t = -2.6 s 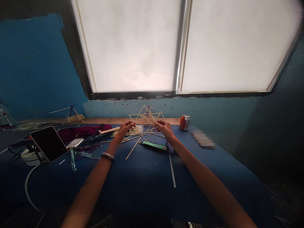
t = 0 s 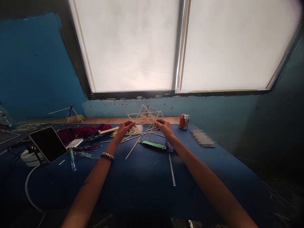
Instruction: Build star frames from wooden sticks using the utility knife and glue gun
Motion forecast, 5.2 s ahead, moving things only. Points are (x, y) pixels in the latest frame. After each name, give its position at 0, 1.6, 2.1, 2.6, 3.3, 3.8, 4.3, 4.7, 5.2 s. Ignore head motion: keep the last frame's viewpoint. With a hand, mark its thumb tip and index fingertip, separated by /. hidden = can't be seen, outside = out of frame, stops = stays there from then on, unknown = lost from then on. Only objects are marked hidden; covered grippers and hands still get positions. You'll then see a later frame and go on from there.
six-pointed wooden stick star: (143, 122) (143, 123) (127, 137) (120, 157) stops
magenta yarn bundle: (76, 132) (76, 132) (76, 132) (76, 132) (89, 131) (84, 129) (82, 118) (90, 108) (93, 131)
left hand: (136, 123)/(134, 125) (135, 122)/(133, 126) (116, 132)/(114, 138) (100, 155)/(100, 158) (95, 128)/(95, 125) (88, 122)/(90, 121) (81, 104)/(78, 103) (83, 94)/(78, 91) (107, 123)/(108, 122)
right hand: (154, 122)/(154, 122) (154, 124)/(154, 123) (139, 134)/(139, 137) (131, 151)/(132, 154) (134, 147)/(133, 146) (129, 164)/(127, 165) (128, 164)/(127, 166) stops

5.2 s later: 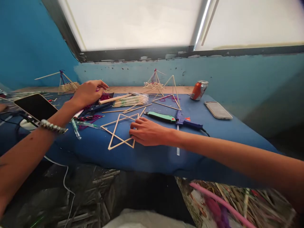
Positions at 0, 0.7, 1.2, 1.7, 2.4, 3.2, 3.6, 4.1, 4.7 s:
six-pointed wooden stick star: (122, 129) (123, 130) (128, 128) (126, 131) (127, 129) (127, 126) (130, 122) (142, 93) (148, 92)
left hand: (102, 90)/(104, 89) (116, 151)/(121, 145) (121, 142)/(125, 142) (121, 144)/(124, 142) (116, 141)/(118, 135) (117, 128)/(110, 133) (119, 124)/(115, 130) (130, 92)/(134, 99) (134, 86)/(136, 98)
right hand: (132, 138)/(133, 136) (134, 140)/(134, 137) (139, 139)/(135, 138) unknown

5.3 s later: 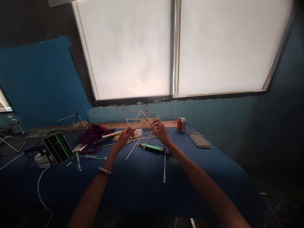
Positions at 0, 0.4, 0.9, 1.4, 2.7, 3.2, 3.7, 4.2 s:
six-pointed wooden stick star: (142, 128) (137, 130) (134, 137) (133, 139) (143, 124) stops
left hand: (134, 128)/(135, 131) (131, 133)/(133, 135) (125, 139)/(128, 139) (125, 140)/(127, 145) (136, 127)/(136, 128) stops

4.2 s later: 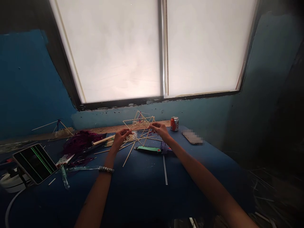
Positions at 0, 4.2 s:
six-pointed wooden stick star: (139, 127) (108, 170)
left hand: (132, 130)/(132, 131) (101, 153)/(99, 155)
right hand: (149, 126)/(149, 127) (151, 135)/(153, 137)

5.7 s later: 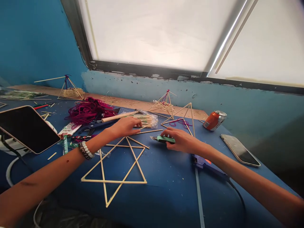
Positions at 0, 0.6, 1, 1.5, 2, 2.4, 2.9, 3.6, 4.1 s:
six-pointed wooden stick star: (117, 164) (117, 164) (117, 164) (117, 164) (118, 164) (124, 160) (129, 156) stops
green utility knife: (165, 139) (165, 140) (163, 138) (166, 138) (166, 138) (166, 138) (166, 138) (166, 138) (160, 136)
loose wooden stick: (139, 142) (139, 143) (138, 129) hidden hidden hidden hidden hidden hidden
left hand: (141, 132)/(141, 129) (137, 142)/(137, 142) (137, 128)/(137, 128) (108, 140)/(108, 141) (101, 151)/(104, 152) (105, 150)/(106, 153) (107, 148)/(109, 151) (106, 156)/(113, 154) (101, 146)/(99, 160)
right hand: (169, 144)/(162, 139) (169, 143)/(162, 140) (165, 140)/(160, 137) (149, 148)/(146, 150) (142, 153)/(141, 156) (146, 147)/(144, 150) (152, 139)/(147, 142) (208, 171)/(201, 157) (163, 138)/(162, 134)

